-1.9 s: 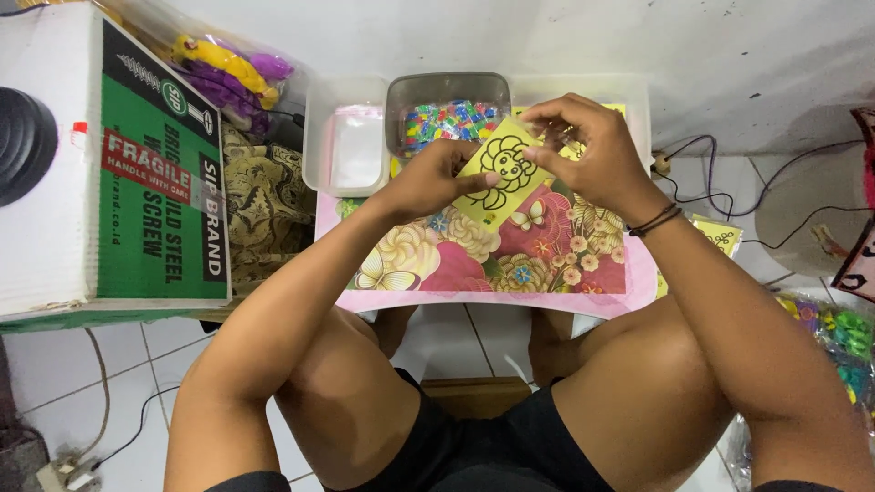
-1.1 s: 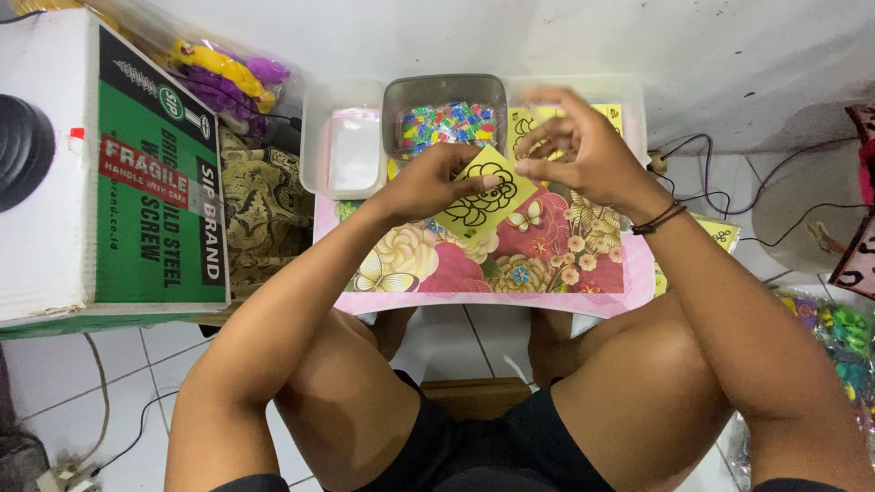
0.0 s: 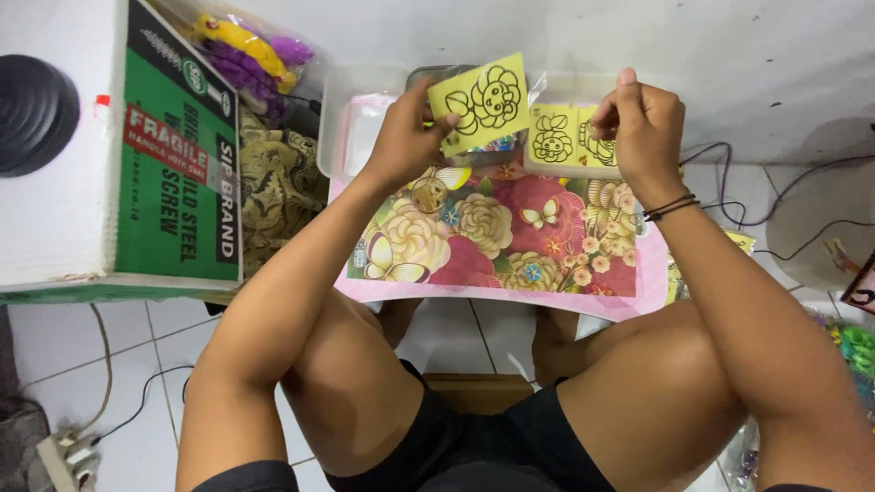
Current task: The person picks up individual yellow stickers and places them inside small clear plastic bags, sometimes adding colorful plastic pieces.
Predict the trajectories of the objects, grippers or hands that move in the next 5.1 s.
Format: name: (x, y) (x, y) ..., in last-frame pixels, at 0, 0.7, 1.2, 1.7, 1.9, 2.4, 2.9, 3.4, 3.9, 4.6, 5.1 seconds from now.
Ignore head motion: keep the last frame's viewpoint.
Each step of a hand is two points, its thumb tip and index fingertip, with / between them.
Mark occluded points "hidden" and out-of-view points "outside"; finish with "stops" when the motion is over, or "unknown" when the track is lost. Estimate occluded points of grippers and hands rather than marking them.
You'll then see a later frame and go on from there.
yellow flower sticker: (480, 104) (481, 115) (481, 119) (482, 119) (481, 120) (481, 117) (458, 112) (472, 127) (506, 137) (521, 142) (514, 139)
small clear plastic bag: (503, 98) (503, 106) (503, 111) (504, 110) (503, 112) (503, 109) (482, 103) (497, 120) (533, 132) (548, 142) (541, 141)
left hand: (455, 120)/(438, 82) (454, 125)/(453, 95) (456, 129)/(456, 92) (455, 131)/(453, 110) (453, 132)/(455, 108) (455, 127)/(456, 93) (433, 128)/(431, 95) (444, 142)/(450, 118) (470, 157)/(481, 127) (482, 155)/(497, 114) (487, 163)/(482, 100)
right hand: (625, 72)/(598, 122) (462, 212)/(445, 197) (450, 204)/(448, 206) (462, 188)/(465, 191) (465, 187)/(471, 191) (471, 186)/(465, 185) (565, 108)/(567, 107) (606, 99)/(608, 92) (570, 143)/(573, 133) (549, 167)/(547, 156) (527, 167)/(534, 150)

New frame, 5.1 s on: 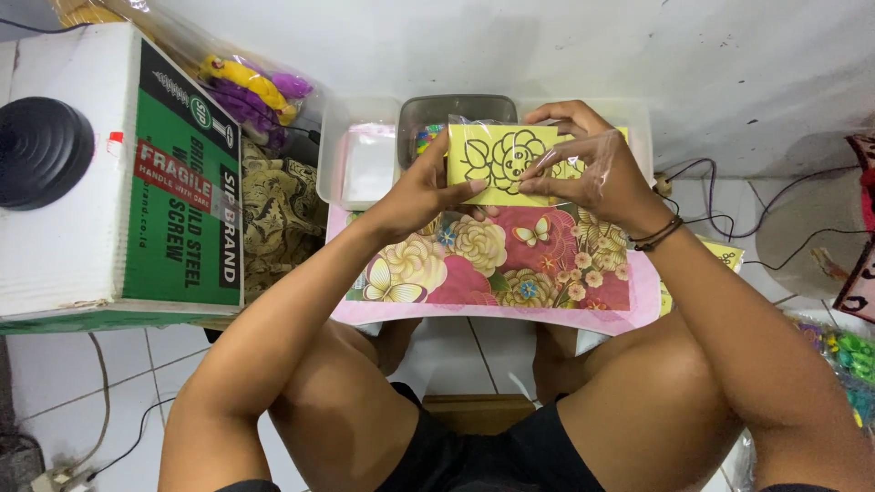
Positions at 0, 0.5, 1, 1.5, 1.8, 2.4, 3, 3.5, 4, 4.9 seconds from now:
yellow flower sticker: (503, 164) (452, 129) (452, 128) (453, 130) (456, 134) (458, 136) (475, 147) (477, 157) (495, 168) (494, 171)
small clear plastic bag: (529, 165) (476, 128) (475, 127) (477, 131) (480, 135) (484, 136) (503, 147) (507, 156) (523, 168) (520, 169)
strip of colorful plastic pieces: hidden hidden hidden hidden hidden hidden (572, 143) (545, 143) (511, 159) (482, 159)
left hand: (478, 187)/(472, 127) (437, 148)/(431, 114) (432, 151)/(421, 101) (434, 152)/(423, 106) (439, 152)/(426, 106) (443, 154)/(423, 101) (455, 168)/(446, 122) (460, 179)/(454, 133) (478, 187)/(470, 140) (467, 165)/(472, 143)
right hand: (517, 191)/(523, 174) (539, 137)/(529, 133) (461, 183)/(455, 138) (460, 182)/(454, 165) (468, 174)/(457, 154) (510, 147)/(513, 143) (562, 151)/(564, 132) (542, 155)/(555, 144) (510, 165)/(527, 158) (507, 149)/(521, 156)

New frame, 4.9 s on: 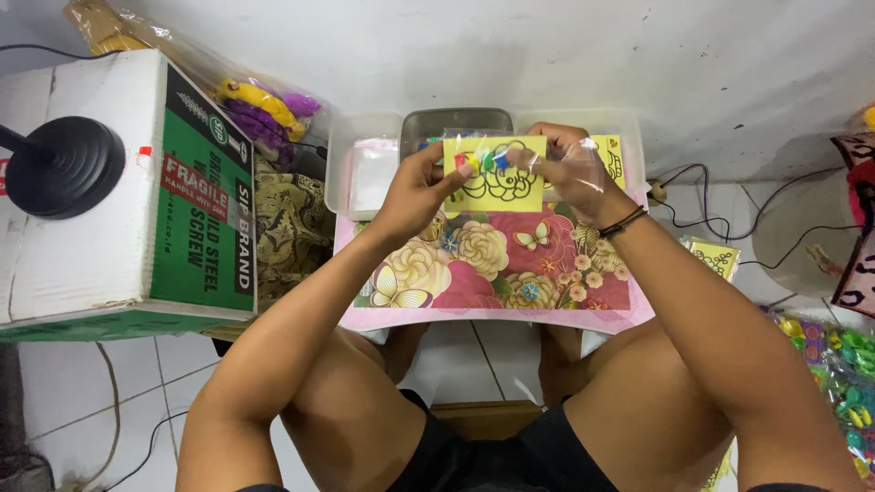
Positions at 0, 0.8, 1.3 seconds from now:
yellow flower sticker: (495, 174) (498, 121) (509, 164)
small clear plastic bag: (520, 171) (515, 104) (510, 140)
strip of colorful plastic pieces: (483, 163) (482, 135) (505, 182)
left hand: (469, 167)/(473, 148) (459, 154)/(464, 138) (470, 182)/(468, 172)
right hand: (506, 152)/(519, 159) (538, 119)/(542, 138) (550, 134)/(541, 149)

